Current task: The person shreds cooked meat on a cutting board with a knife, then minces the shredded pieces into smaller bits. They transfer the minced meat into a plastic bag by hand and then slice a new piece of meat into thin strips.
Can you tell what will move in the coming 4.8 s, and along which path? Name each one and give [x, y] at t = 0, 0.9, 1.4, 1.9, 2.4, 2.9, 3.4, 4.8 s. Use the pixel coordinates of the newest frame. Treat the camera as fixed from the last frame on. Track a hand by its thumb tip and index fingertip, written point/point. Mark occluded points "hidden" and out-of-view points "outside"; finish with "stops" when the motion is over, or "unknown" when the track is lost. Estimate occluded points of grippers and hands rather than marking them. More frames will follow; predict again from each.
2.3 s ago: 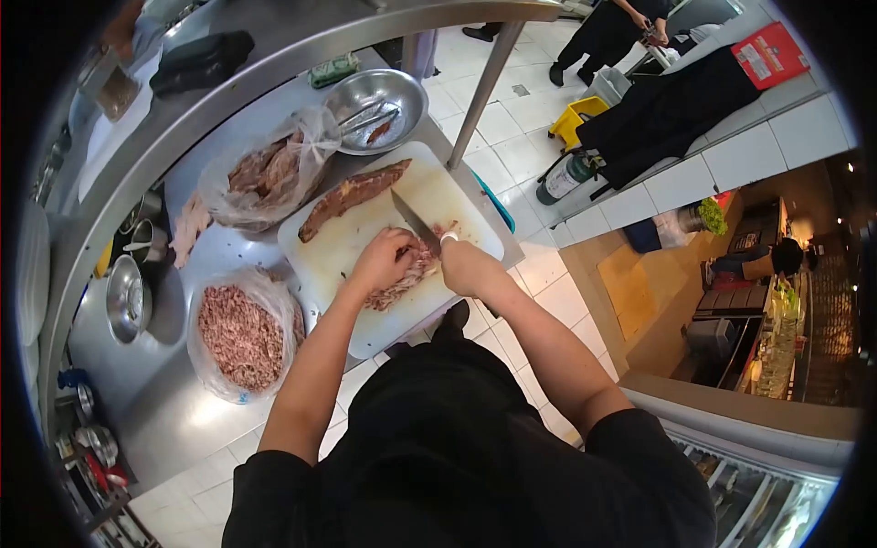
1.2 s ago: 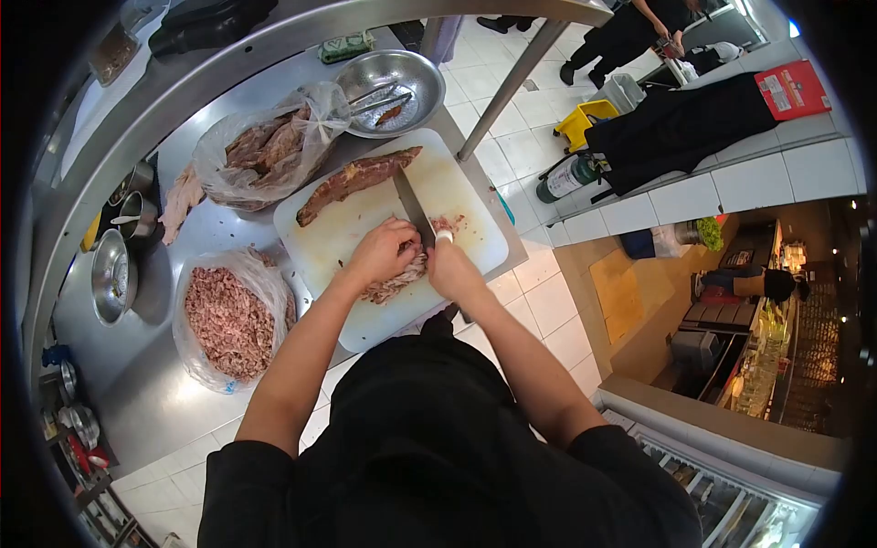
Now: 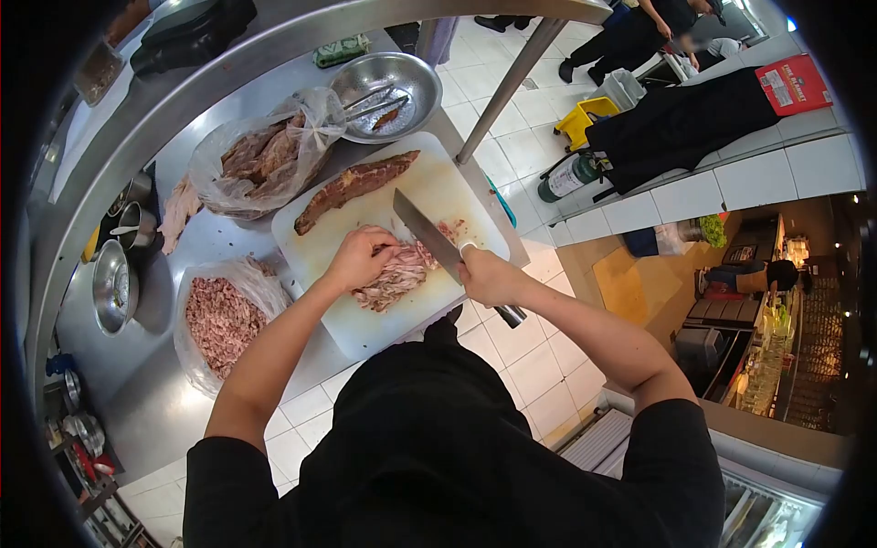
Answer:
steel cleaver: [438, 244] [411, 251] [403, 235] [409, 245] [420, 237] [417, 228] [419, 258] [405, 237]
pile of chopped meat: [396, 273] [407, 263] [407, 263] [411, 262] [405, 266] [410, 263] [414, 256] [418, 251]
left hand: [392, 250]/[393, 245] [401, 261]/[402, 254] [398, 259]/[401, 252] [395, 259]/[396, 253] [395, 257]/[396, 251] [401, 270]/[398, 264] stops
right hand: [457, 267]/[470, 270] [437, 292]/[440, 292] [431, 277]/[435, 275] [438, 282]/[440, 281] [442, 273]/[453, 277] [435, 265]/[446, 269] [442, 301]/[446, 297] [423, 279]/[426, 279]

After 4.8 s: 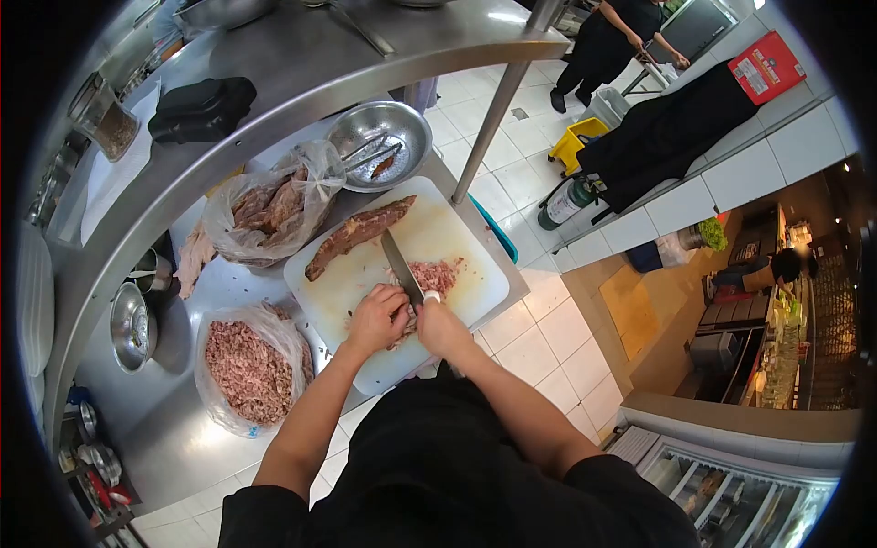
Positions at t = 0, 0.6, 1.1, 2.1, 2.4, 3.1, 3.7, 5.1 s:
steel cleaver: [408, 278] [397, 282] [393, 282] [406, 284] [397, 289] [389, 288] [383, 288] [378, 296]
left hand: [405, 308]/[404, 301] [396, 310]/[396, 304] [396, 310]/[396, 304] [398, 320]/[400, 311] [386, 309]/[385, 300] [389, 313]/[389, 305] [384, 315]/[384, 308] [374, 328]/[375, 320]
right hand: [428, 316]/[430, 316] [427, 320]/[427, 317] [417, 322]/[422, 320] [431, 317]/[438, 315] [432, 329]/[433, 321] [407, 322]/[418, 324] [408, 320]/[416, 321] [397, 330]/[408, 331]

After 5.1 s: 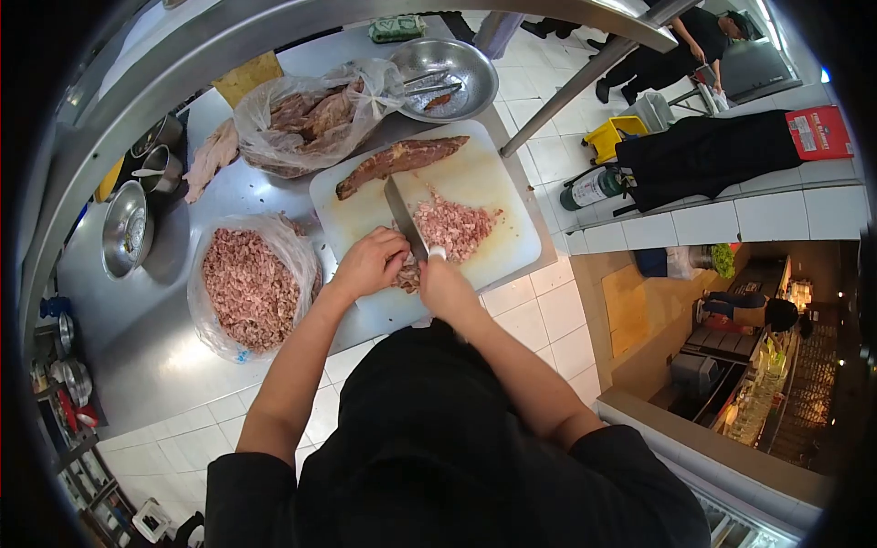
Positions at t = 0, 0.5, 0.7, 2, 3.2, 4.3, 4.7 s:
steel cleaver: [411, 229] [402, 235] [410, 248] [430, 244] [398, 230] [388, 232] [398, 244]
left hand: [402, 261]/[405, 253] [395, 264]/[398, 258] [395, 261]/[398, 254] [423, 284]/[407, 249] [396, 281]/[400, 269] [391, 287]/[395, 277] [383, 271]/[386, 262]
right hand: [425, 268]/[435, 272] [424, 283]/[430, 277] [422, 275]/[432, 276] [455, 276]/[462, 274] [414, 267]/[426, 269] [407, 267]/[419, 268] [427, 280]/[435, 275]

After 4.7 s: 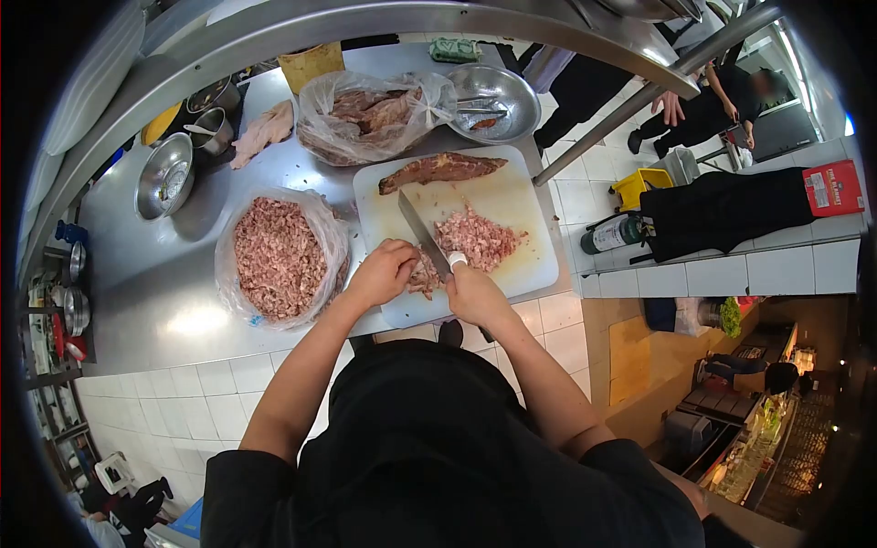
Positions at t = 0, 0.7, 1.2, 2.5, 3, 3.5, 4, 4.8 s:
steel cleaver: [429, 242] [417, 259] [410, 241] [404, 259] [403, 244] [422, 266] [414, 252] [408, 253]
left hand: [410, 266]/[415, 258] [406, 279]/[411, 273] [406, 280]/[411, 274] [394, 283]/[402, 279] [389, 288]/[399, 284] [410, 287]/[410, 279] [406, 286]/[408, 280] [403, 282]/[406, 277]
right hand: [450, 281]/[458, 278] [432, 284]/[445, 291] [431, 277]/[438, 281] [422, 288]/[434, 292] [422, 274]/[431, 276] [439, 299]/[451, 301] [429, 290]/[440, 296] [420, 285]/[430, 289]

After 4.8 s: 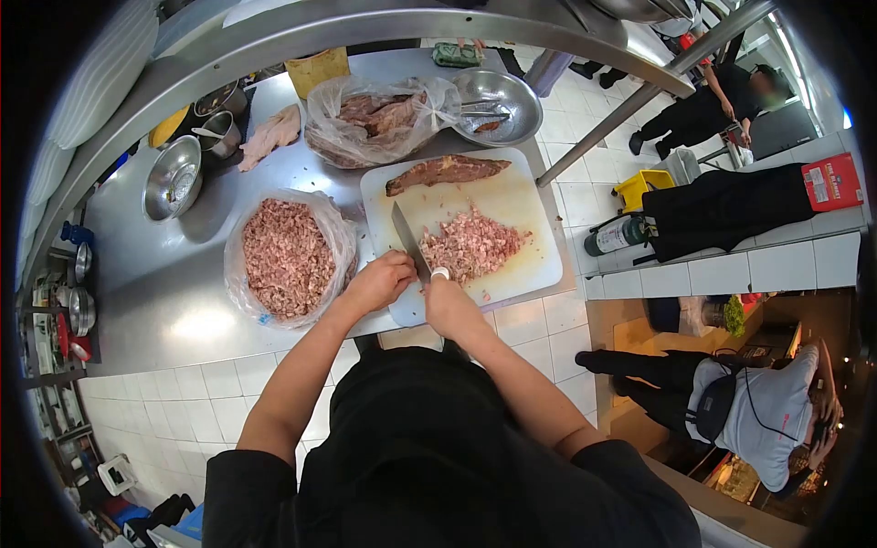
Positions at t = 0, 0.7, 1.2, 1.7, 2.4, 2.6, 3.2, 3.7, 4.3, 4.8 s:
steel cleaver: [415, 252] [436, 244] [466, 239] [432, 249] [429, 229] [468, 225] [488, 212] [503, 202] [508, 200] [547, 231]
left hand: [410, 281]/[413, 276] [405, 267]/[402, 251] [413, 238]/[427, 232] [406, 254]/[408, 250] [402, 252]/[408, 244] [418, 257]/[427, 243] [415, 215]/[410, 211] [441, 260]/[420, 230] [460, 218]/[452, 203] [494, 265]/[487, 229]
right hand: [426, 283]/[437, 288] [450, 278]/[461, 284] [476, 273]/[487, 282] [458, 289]/[460, 287] [444, 259]/[455, 265] [488, 263]/[495, 265] [490, 209]/[485, 204] [538, 221]/[539, 223] [549, 222]/[547, 221] [564, 265]/[567, 265]

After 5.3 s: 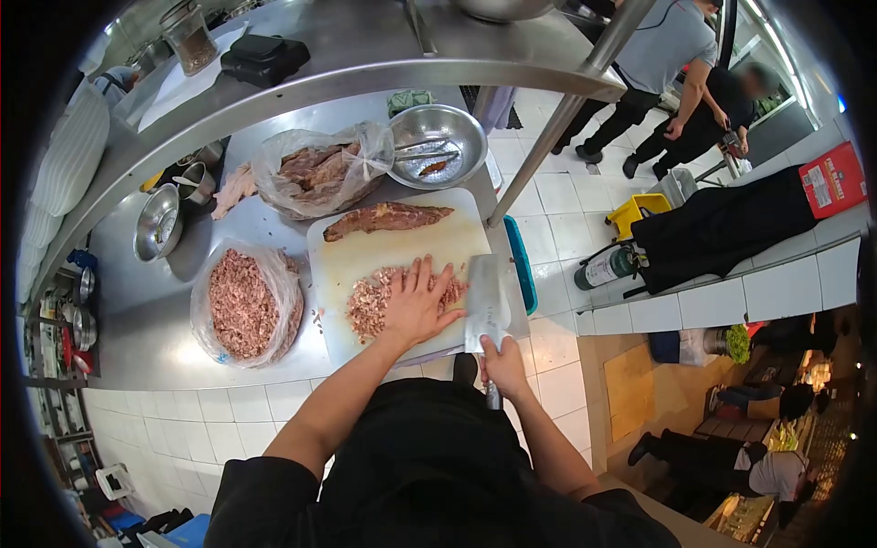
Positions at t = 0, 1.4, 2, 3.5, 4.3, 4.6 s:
steel cleaver: [484, 310] [267, 312] [411, 260] [423, 315] [378, 269] [385, 274]
pile of chopped meat: [400, 300] [226, 280] [374, 306] [406, 294] [221, 293] [218, 295]
left hand: [462, 311]/[447, 266] [238, 264]/[232, 254] [230, 274]/[219, 261] [429, 287]/[413, 268] [225, 269]/[219, 270] [217, 261]/[217, 265]
right hand: [480, 338]/[486, 349] [278, 327]/[293, 331] [458, 285]/[449, 274] [430, 345]/[433, 352] [413, 305]/[415, 294] [365, 322]/[369, 313]

